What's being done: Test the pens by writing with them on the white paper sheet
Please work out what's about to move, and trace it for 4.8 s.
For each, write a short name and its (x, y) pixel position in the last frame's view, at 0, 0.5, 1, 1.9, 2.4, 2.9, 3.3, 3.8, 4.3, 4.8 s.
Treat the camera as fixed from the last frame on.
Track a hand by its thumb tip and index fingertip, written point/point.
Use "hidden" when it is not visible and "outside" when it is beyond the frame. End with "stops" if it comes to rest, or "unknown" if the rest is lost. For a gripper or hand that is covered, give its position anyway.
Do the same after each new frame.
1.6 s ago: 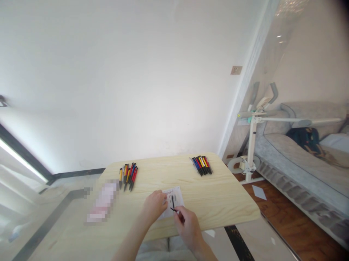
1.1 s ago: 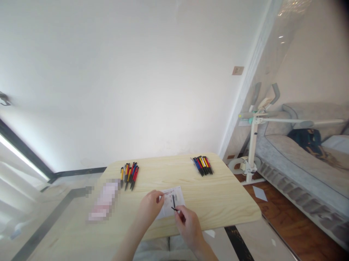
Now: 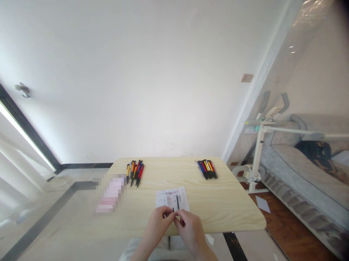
short black pen part: (175, 212) (174, 214) (173, 215) (177, 214) (176, 202) (175, 201) stops
left hand: (174, 213)/(175, 218) (170, 213)/(170, 219) (172, 219)/(172, 225) (163, 209)/(164, 215) (156, 204)/(158, 207) (157, 207)/(159, 199) stops
right hand: (176, 218)/(174, 218) (180, 213)/(179, 220) (178, 227)/(171, 215) (180, 221)/(174, 214) (178, 206)/(174, 200) (176, 203)/(173, 199) (175, 203)/(173, 199) (175, 202)/(173, 199) (182, 194)/(180, 194) (190, 198)/(187, 194)

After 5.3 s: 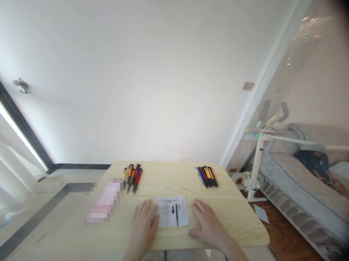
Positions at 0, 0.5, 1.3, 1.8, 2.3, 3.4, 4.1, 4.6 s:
left hand: (155, 216)/(157, 206) (149, 239)/(149, 209) (145, 253)/(150, 213) (145, 251)/(150, 213) (145, 252)/(150, 213) (147, 249)/(149, 214) (168, 206)/(172, 204) (170, 207)/(173, 205)
right hand: (193, 234)/(192, 205) (197, 248)/(194, 205) (198, 254)/(193, 210) (198, 253)/(195, 218) (198, 253)/(195, 219) (199, 253)/(195, 218) (197, 253)/(195, 218) (198, 256)/(195, 219)

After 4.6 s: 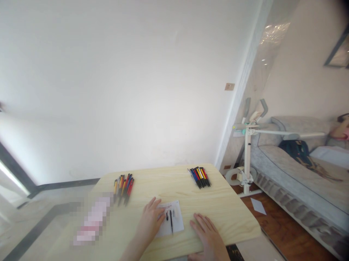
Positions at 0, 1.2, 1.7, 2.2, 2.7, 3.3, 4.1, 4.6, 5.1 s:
left hand: (163, 215)/(167, 212) (164, 218)/(165, 218) (166, 216)/(167, 217) (176, 230)/(173, 236) (172, 230)/(172, 242) (154, 229)/(165, 223) (154, 230)/(158, 231) (154, 225)/(156, 222) (155, 229)/(154, 222)
right hand: outside/(190, 223) outside/(190, 223) outside/(190, 223) (180, 241)/(176, 235) (180, 236)/(177, 239) (195, 219)/(194, 220) (194, 223)/(193, 223) stops

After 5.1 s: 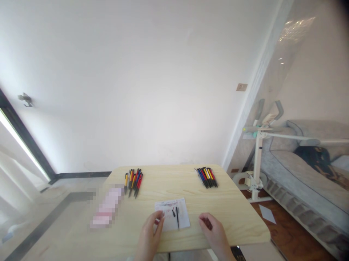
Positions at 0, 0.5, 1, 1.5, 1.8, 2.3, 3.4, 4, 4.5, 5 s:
left hand: (163, 220)/(163, 215) (164, 222)/(165, 218) (163, 222)/(165, 219) (163, 223)/(164, 220) stops
right hand: (201, 221)/(199, 221) (200, 221)/(199, 221) (200, 220)/(199, 220) (186, 215)/(185, 217) (178, 213)/(176, 213) (169, 213)/(167, 213) (165, 219)/(159, 220) (165, 219)/(159, 221) (164, 220)/(157, 221) (179, 209)/(176, 212)

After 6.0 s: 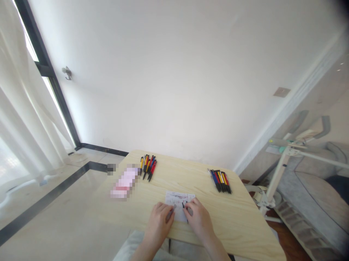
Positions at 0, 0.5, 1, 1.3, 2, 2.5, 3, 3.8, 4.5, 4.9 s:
short black pen part: (184, 206) (184, 206) (184, 206) (183, 206) (184, 204) (185, 204) (189, 203) (192, 207) (192, 210) (190, 205)
left hand: (172, 213)/(175, 213) (173, 213)/(175, 213) (173, 213)/(175, 213) (173, 213)/(175, 213) (173, 212)/(175, 212) (172, 209)/(173, 210) (169, 203)/(170, 201) (172, 205)/(171, 202) (174, 209)/(174, 208) (174, 211)/(176, 209)
right hand: (186, 209)/(185, 210) (186, 209)/(185, 211) (186, 208)/(184, 210) (187, 208)/(184, 210) (189, 207)/(185, 206) (189, 207)/(186, 207) (191, 205)/(188, 204) (194, 209)/(193, 207) (195, 211)/(195, 210) (192, 206)/(192, 206)

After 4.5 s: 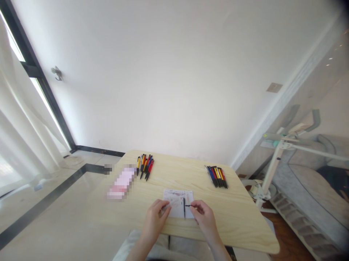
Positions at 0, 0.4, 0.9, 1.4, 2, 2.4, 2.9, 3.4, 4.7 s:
short black pen part: (188, 206) (187, 202) (185, 201) (183, 203) stops
right hand: (191, 207)/(191, 206) (188, 203)/(189, 202) (187, 203)/(187, 203) (185, 205)/(185, 203) stops

